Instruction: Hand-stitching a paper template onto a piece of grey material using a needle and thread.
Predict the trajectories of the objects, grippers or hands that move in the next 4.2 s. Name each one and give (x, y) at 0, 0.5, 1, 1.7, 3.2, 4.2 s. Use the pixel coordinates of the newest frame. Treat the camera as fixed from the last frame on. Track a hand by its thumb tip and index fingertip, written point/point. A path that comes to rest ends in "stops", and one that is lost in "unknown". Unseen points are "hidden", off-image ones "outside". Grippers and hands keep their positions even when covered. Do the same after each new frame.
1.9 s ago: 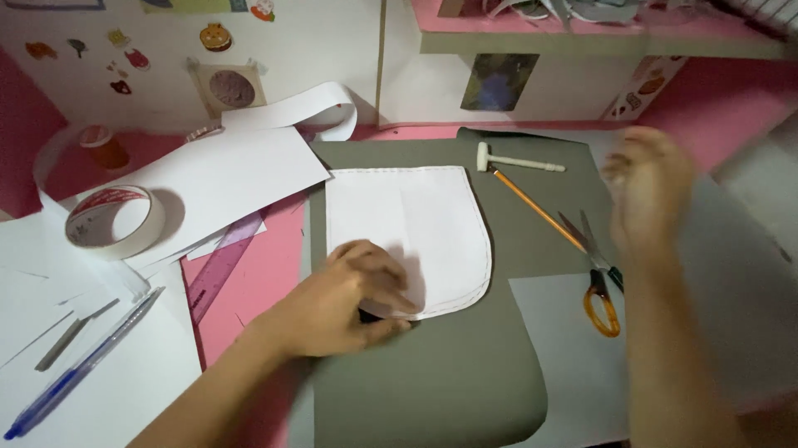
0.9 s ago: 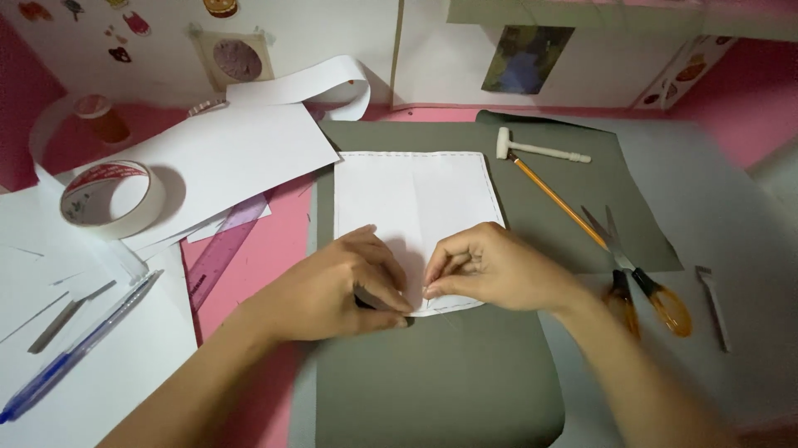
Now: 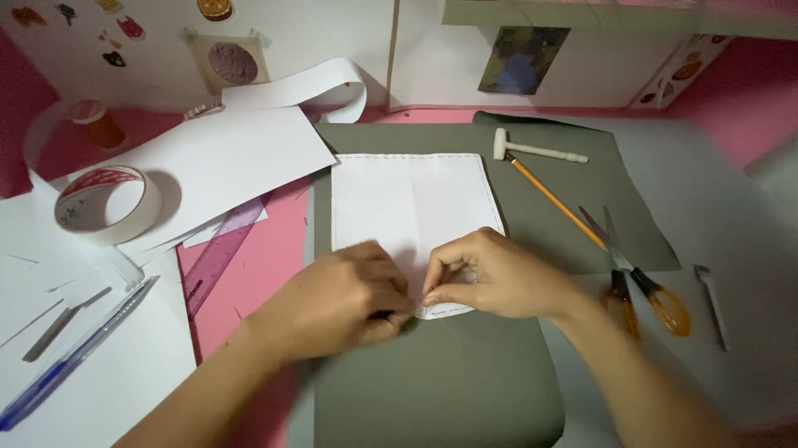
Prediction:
white paper template on grey backing piece: (414, 231) (417, 223) (415, 209) (408, 190) (416, 229) (416, 227)
sewing needle with thread: (423, 302) (424, 284) (489, 234) (627, 128) (417, 290) (418, 296)
left hand: (401, 320)/(407, 316) (406, 292)/(404, 286) (405, 265)/(400, 269) (347, 206)/(353, 232) (409, 319)/(417, 309) (409, 320)/(414, 312)
right hand: (428, 297)/(429, 302) (423, 277)/(415, 275) (440, 230)/(431, 230) (613, 145)/(597, 160) (429, 289)/(413, 284) (425, 283)/(441, 280)

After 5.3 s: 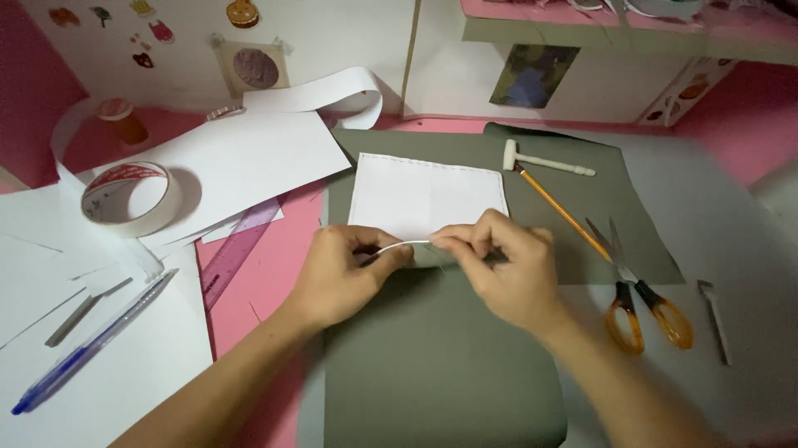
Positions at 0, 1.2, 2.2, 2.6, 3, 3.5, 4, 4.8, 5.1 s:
sewing needle with thread: (431, 243) (427, 245) (450, 250) (424, 254) (456, 232) (497, 202) (537, 174) (424, 296) (424, 296)
left hand: (406, 253)/(409, 260) (403, 251)/(406, 252) (420, 267)/(420, 267) (416, 266)/(418, 262) (418, 279)/(418, 283) (422, 305)/(422, 300) (416, 311)/(434, 303) (405, 315)/(411, 293) (406, 316)/(413, 304)
right hand: (445, 238)/(482, 264) (429, 241)/(459, 276) (459, 225)/(453, 244) (438, 238)/(423, 248) (610, 159)/(605, 162) (725, 177)/(706, 159) (559, 174)/(564, 157) (425, 288)/(410, 287) (425, 287)/(409, 285)

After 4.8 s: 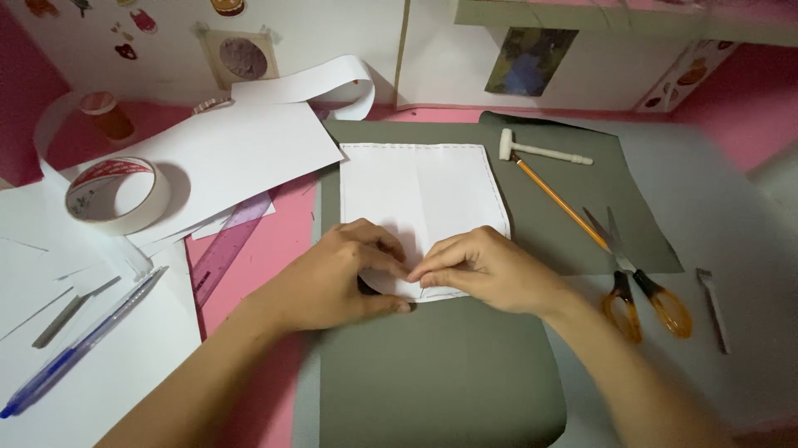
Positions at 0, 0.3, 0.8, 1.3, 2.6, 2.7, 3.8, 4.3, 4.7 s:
sewing needle with thread: (421, 289) (421, 289) (418, 288) (424, 277) (423, 287) (423, 287) (418, 281) (460, 201) (425, 273)
left hand: (402, 308)/(408, 286) (403, 309)/(410, 297) (402, 300)/(402, 297) (396, 288)/(386, 294) (399, 288)/(380, 303) (395, 286)/(379, 300) (404, 269)/(402, 269) (405, 269)/(404, 266) (400, 298)/(409, 293)
right hand: (422, 281)/(407, 279) (422, 279)/(406, 278) (423, 278)/(406, 280) (429, 270)/(424, 279) (428, 273)/(431, 293) (428, 275)/(432, 292) (426, 261)/(419, 266) (482, 193)/(475, 194) (437, 276)/(439, 271)

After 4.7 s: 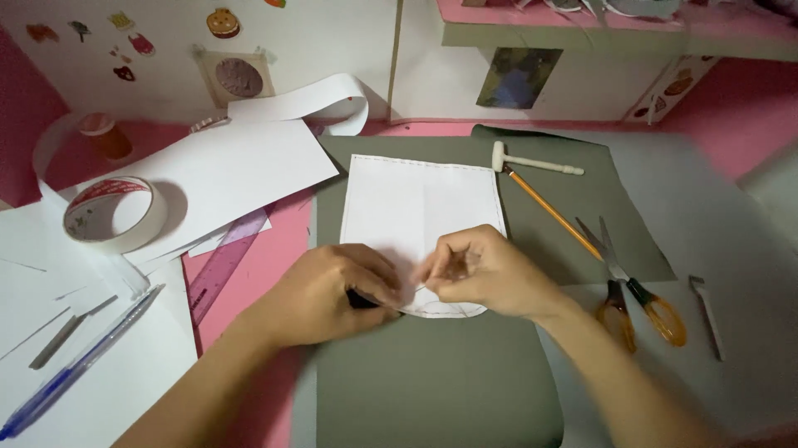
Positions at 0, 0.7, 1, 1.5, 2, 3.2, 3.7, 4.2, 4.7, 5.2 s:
white paper template on grey backing piece: (423, 233) (421, 235) (423, 232) (419, 215) (411, 199) (411, 236) (411, 237) (414, 238) (415, 232) (414, 223)
sewing needle with thread: (419, 289) (410, 307) (413, 296) (397, 257) hidden (411, 295) (409, 311) (410, 311) (411, 297) (465, 202)
left hand: (394, 314)/(402, 309) (390, 318)/(403, 317) (400, 295)/(402, 294) (392, 261)/(394, 263) (338, 209)/(334, 232) (395, 324)/(408, 315) (397, 326)/(407, 313) (393, 325)/(396, 318) (395, 286)/(384, 284) (391, 266)/(393, 275)
right hand: (431, 292)/(433, 287) (423, 302)/(421, 301) (417, 283)/(412, 286) (412, 270)/(404, 263) (660, 143)/(659, 149) (426, 290)/(410, 293) (419, 301)/(404, 306) (419, 299)/(402, 303) (419, 292)/(408, 301) (484, 197)/(474, 194)

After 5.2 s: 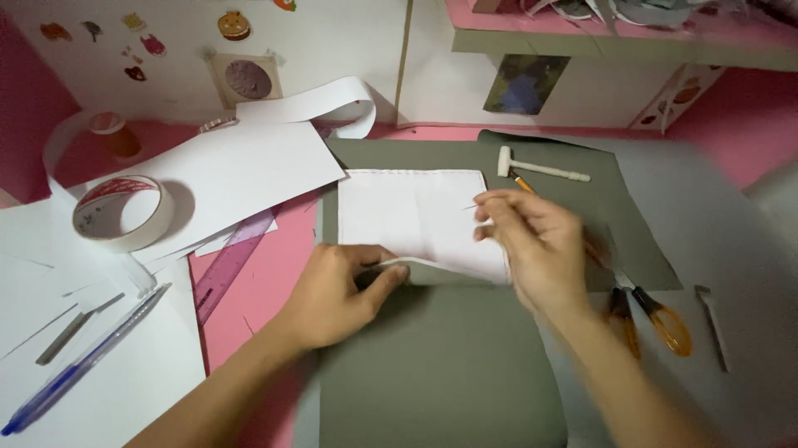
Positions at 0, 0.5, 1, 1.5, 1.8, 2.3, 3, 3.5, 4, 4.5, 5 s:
white paper template on grey backing piece: (420, 227) (398, 233) (396, 233) (396, 232) (400, 225) (398, 224) (403, 229) (404, 226) (408, 232) (406, 238) (405, 241)
sewing needle with thread: (471, 207) (424, 250) (421, 251) (415, 253) (427, 253) (444, 252) (475, 220) (575, 186) (679, 151) (521, 173) (530, 166)
left hand: (397, 269)/(399, 278) (395, 261)/(403, 263) (395, 261)/(404, 261) (397, 266)/(408, 262) (402, 266)/(413, 260) (404, 273)/(412, 269) (403, 274)/(410, 279) (401, 276)/(405, 275) (411, 310)/(423, 295) (405, 300)/(407, 315) (416, 361)/(422, 343)
right hand: (491, 202)/(480, 198) (439, 243)/(423, 250) (438, 246)/(422, 252) (432, 248)/(419, 254) (424, 255)/(418, 244) (457, 231)/(444, 242) (500, 208)/(494, 197) (675, 164)/(676, 157) (683, 174)/(699, 157) (538, 183)/(527, 169) (544, 174)/(533, 167)

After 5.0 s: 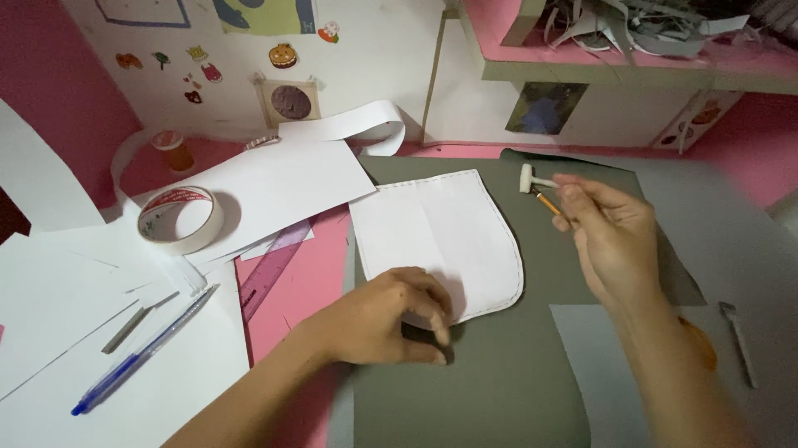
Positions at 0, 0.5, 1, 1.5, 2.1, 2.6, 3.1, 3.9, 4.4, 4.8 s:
sewing needle with thread: (552, 183) (462, 282) (440, 317) (440, 320) (436, 310) (438, 307) (446, 302) (457, 257) (451, 297) (448, 299)
left hand: (445, 361)/(451, 345) (427, 338)/(448, 335) (419, 335)/(430, 327) (424, 334)/(429, 332) (423, 328)/(412, 330) (424, 319)/(414, 317) (436, 305)/(433, 299) (425, 277)/(431, 279) (427, 300)/(423, 309) (427, 301)/(426, 310)
right hand: (566, 190)/(555, 184) (465, 276)/(461, 264) (440, 311)/(433, 309) (441, 311)/(435, 313) (446, 308)/(440, 311) (447, 305)/(439, 308) (448, 289)/(443, 289) (464, 257)/(461, 252) (451, 287)/(448, 288) (450, 288)/(447, 290)

